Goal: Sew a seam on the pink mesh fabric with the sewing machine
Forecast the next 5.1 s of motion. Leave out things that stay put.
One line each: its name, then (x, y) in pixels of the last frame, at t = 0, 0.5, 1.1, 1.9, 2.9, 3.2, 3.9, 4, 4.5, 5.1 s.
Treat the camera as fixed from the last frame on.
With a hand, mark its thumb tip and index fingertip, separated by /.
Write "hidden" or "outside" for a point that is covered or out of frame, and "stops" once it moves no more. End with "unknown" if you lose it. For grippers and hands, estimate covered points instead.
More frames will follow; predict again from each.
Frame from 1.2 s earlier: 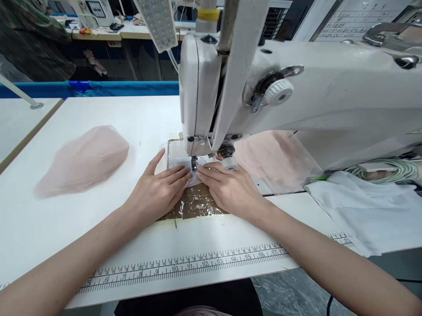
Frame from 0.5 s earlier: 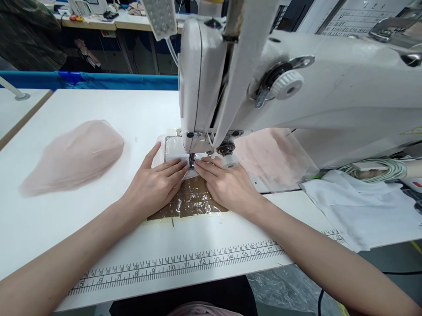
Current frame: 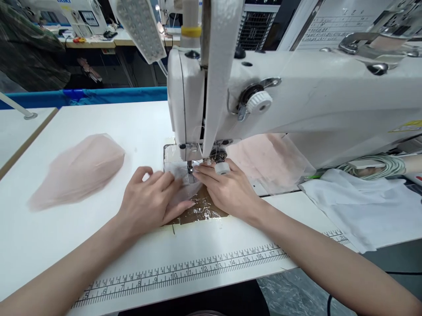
sheer pink mesh fabric piece: (187, 184) (186, 191) (194, 179) (192, 177) (193, 175) stops
left hand: (190, 199)/(183, 180) (171, 181)/(188, 176) (176, 190)/(193, 181) (175, 190)/(193, 180) (176, 191)/(189, 181) (176, 190)/(189, 180) (178, 189)/(189, 179) (180, 190)/(191, 180) (180, 185)/(190, 174) (179, 184)/(186, 168)
right hand: (211, 179)/(196, 175) (193, 195)/(188, 189) (197, 184)/(197, 173) (198, 183)/(197, 169) (200, 190)/(194, 192) (201, 189)/(195, 192) (200, 188)/(194, 188) (198, 191)/(192, 188) (197, 189)/(191, 182) (199, 185)/(194, 177)

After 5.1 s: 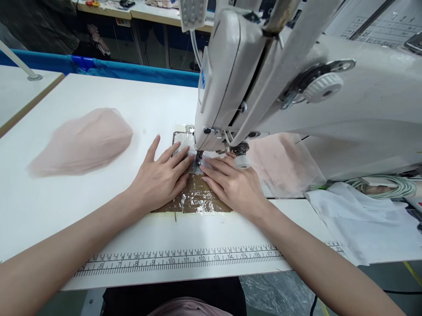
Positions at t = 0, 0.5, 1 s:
sheer pink mesh fabric piece: (200, 163) (208, 207) (192, 292)
left hand: (187, 172)/(196, 157) (188, 190)/(192, 200) outside
right hand: (207, 176)/(202, 168) (212, 214)/(204, 196) (193, 211)/(182, 210)

